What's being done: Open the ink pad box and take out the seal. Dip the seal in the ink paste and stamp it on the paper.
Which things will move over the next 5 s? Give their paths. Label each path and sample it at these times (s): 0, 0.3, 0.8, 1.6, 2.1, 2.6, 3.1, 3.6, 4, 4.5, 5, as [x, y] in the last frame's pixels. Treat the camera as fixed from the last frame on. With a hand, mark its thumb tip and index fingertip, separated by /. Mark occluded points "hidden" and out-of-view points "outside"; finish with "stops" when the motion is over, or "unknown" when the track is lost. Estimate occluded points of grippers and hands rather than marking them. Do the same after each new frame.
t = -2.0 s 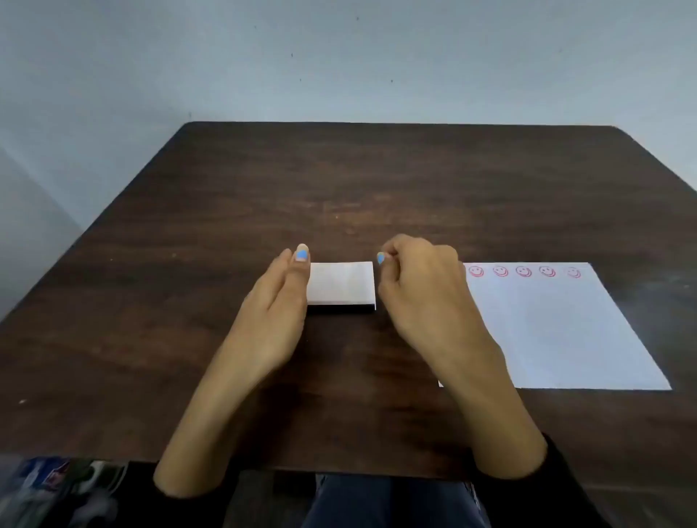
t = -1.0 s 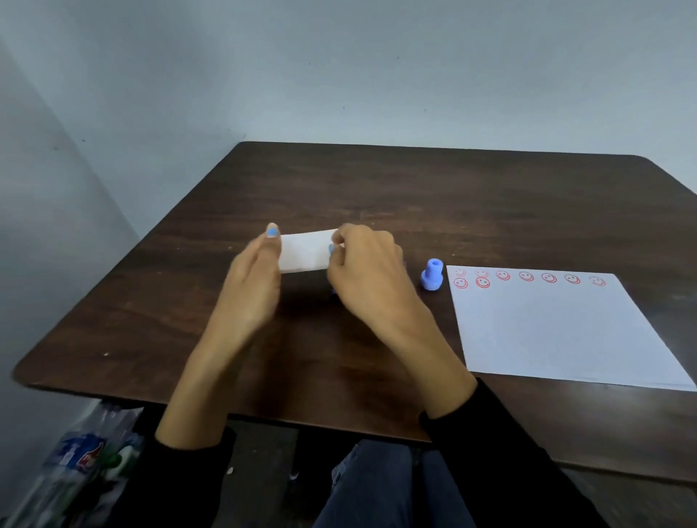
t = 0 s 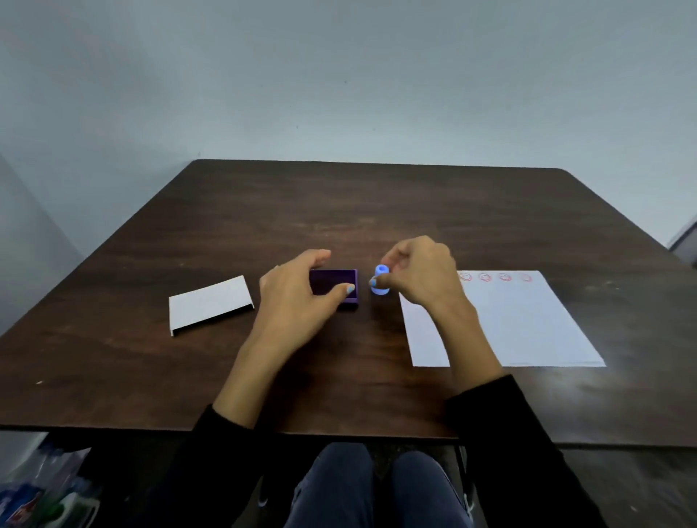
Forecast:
small blue stamp: [380, 279] [376, 232] [370, 230] [372, 237] [406, 207] [411, 203] [375, 213] [313, 271] [311, 278] stops
round blue stamp cap: [379, 291] [371, 242] [364, 241] [370, 249] [390, 301] [396, 324] stops
left hand: [350, 282]/[328, 247] [385, 255]/[368, 230] [377, 242]/[363, 229] [380, 252]/[367, 246] [395, 310]/[389, 286] [387, 330]/[372, 264] [320, 314]/[316, 262] [316, 317]/[323, 270] stops
right hand: [370, 280]/[383, 270] [376, 229]/[376, 226] [364, 226]/[370, 223] [375, 232]/[368, 222] [411, 205]/[405, 201] [419, 200]/[404, 199] [386, 208]/[376, 203] [309, 273]/[309, 258] [306, 280]/[306, 266] [303, 284]/[307, 268] [303, 288]/[308, 273]

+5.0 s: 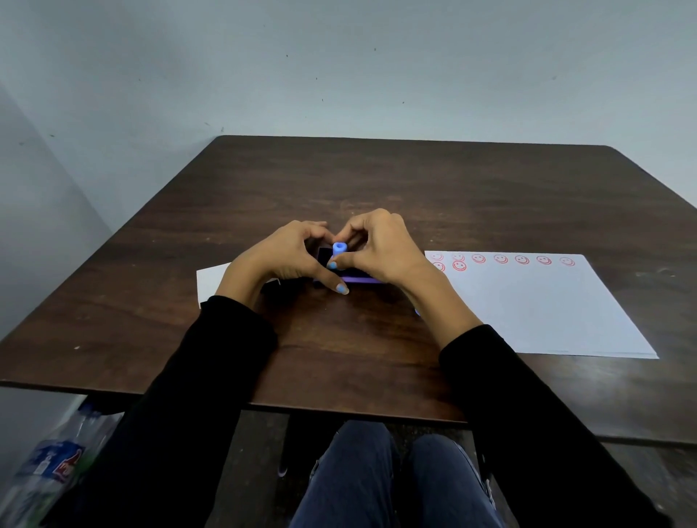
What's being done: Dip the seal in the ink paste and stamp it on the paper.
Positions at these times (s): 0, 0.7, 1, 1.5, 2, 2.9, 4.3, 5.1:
small blue stamp: [340, 254] [338, 253] [349, 239] [479, 182] [499, 218] [481, 258] stops
round blue stamp cap: [422, 309] [422, 309] [422, 309] [421, 308] [408, 311] stops
left hand: [343, 294]/[351, 253] [342, 295]/[351, 253] [350, 290]/[352, 237] [440, 314]/[438, 299] [463, 297]/[452, 244] [456, 305]/[442, 252] stops
right hand: [330, 265]/[335, 250] [330, 266]/[337, 252] [337, 250]/[347, 231] [487, 175]/[470, 181] [505, 208]/[505, 204] [476, 248]/[486, 240] [466, 256]/[477, 248] [464, 254]/[481, 248]

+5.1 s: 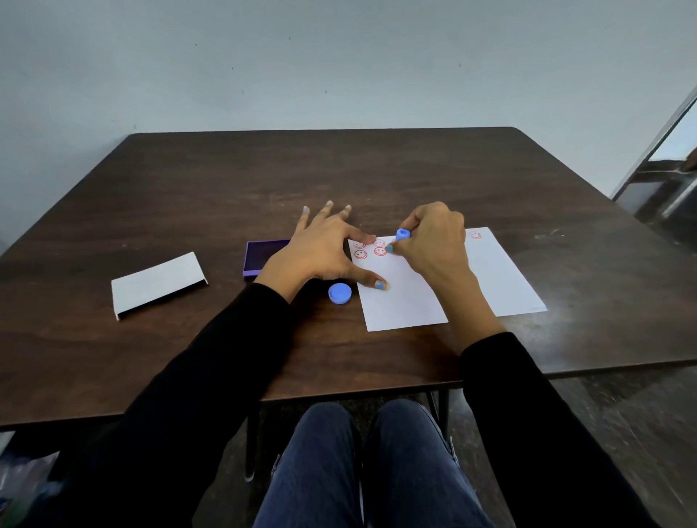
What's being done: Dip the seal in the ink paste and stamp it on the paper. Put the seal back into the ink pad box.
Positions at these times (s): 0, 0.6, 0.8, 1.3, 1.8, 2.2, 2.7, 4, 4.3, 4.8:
small blue stamp: [402, 237] [505, 129] [559, 126] [549, 151] [555, 150] [349, 150] [305, 185] [313, 189] [331, 206] [332, 221]
round blue stamp cap: [340, 293] [340, 293] [340, 293] [340, 293] [327, 227] [303, 186] [292, 192] [305, 197] [329, 218] [333, 233]
left hand: [382, 279]/[374, 234] [382, 282]/[376, 235] [380, 264]/[372, 223] [344, 315]/[337, 283] [342, 240]/[330, 222] [317, 192]/[306, 179] [314, 193]/[303, 180] [321, 201]/[308, 185] [311, 252]/[306, 206] [304, 274]/[308, 229]
right hand: [389, 233]/[404, 226] [510, 116]/[508, 127] [568, 110]/[559, 124] [557, 139]/[547, 152] [562, 140]/[552, 151] [347, 144]/[353, 144] [300, 177]/[307, 178] [302, 187]/[312, 186] [319, 207]/[327, 194] [320, 223]/[325, 203]

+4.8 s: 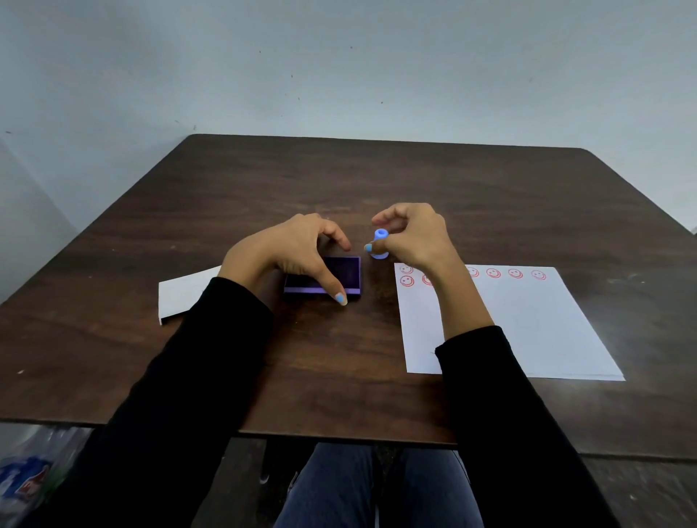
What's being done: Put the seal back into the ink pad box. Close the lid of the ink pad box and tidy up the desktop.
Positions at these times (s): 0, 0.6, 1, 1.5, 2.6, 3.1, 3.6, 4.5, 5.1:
white ink pad lid: [191, 292] [191, 292] [191, 292] [191, 292] [201, 287] [327, 238] [326, 251] [325, 257] [324, 258]
white paper with red smiley stamps: [499, 318] [496, 294] [488, 274] stops
left hand: [346, 298]/[353, 248] [344, 302]/[354, 256] [342, 299]/[355, 254] [341, 293]/[355, 251] [173, 295]/[154, 278] [283, 238]/[276, 220] [285, 252]/[286, 241] [291, 256]/[286, 250] [288, 258]/[290, 252]
right hand: [366, 243]/[374, 222] [426, 285]/[451, 247] [422, 263]/[446, 231] [398, 223]/[429, 179] [225, 286]/[227, 264] [349, 253]/[354, 224] [352, 258]/[358, 243] [348, 263]/[355, 254] [336, 272]/[345, 255]

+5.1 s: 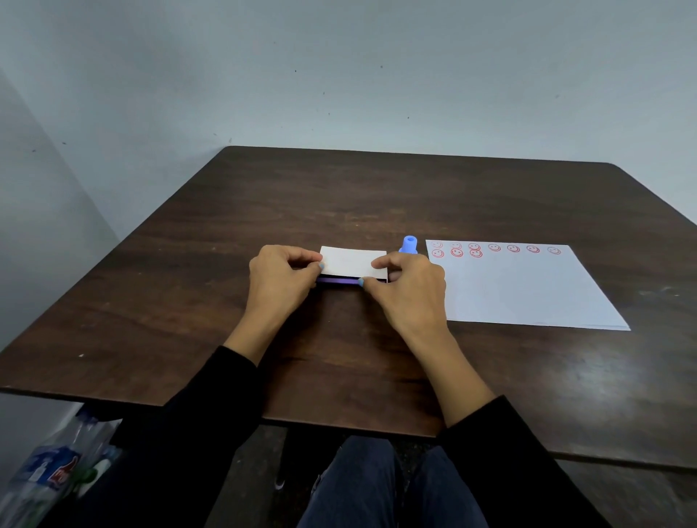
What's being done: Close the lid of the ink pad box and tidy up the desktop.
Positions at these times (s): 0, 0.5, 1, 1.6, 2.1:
left hand: [321, 261]/[323, 256] [319, 261]/[318, 256] [322, 257]/[321, 253] [352, 272]/[332, 235] [335, 248]/[327, 216]
right hand: [367, 276]/[375, 261] [363, 275]/[373, 262] [376, 268]/[386, 258] [435, 298]/[462, 275] [531, 282]/[538, 254]

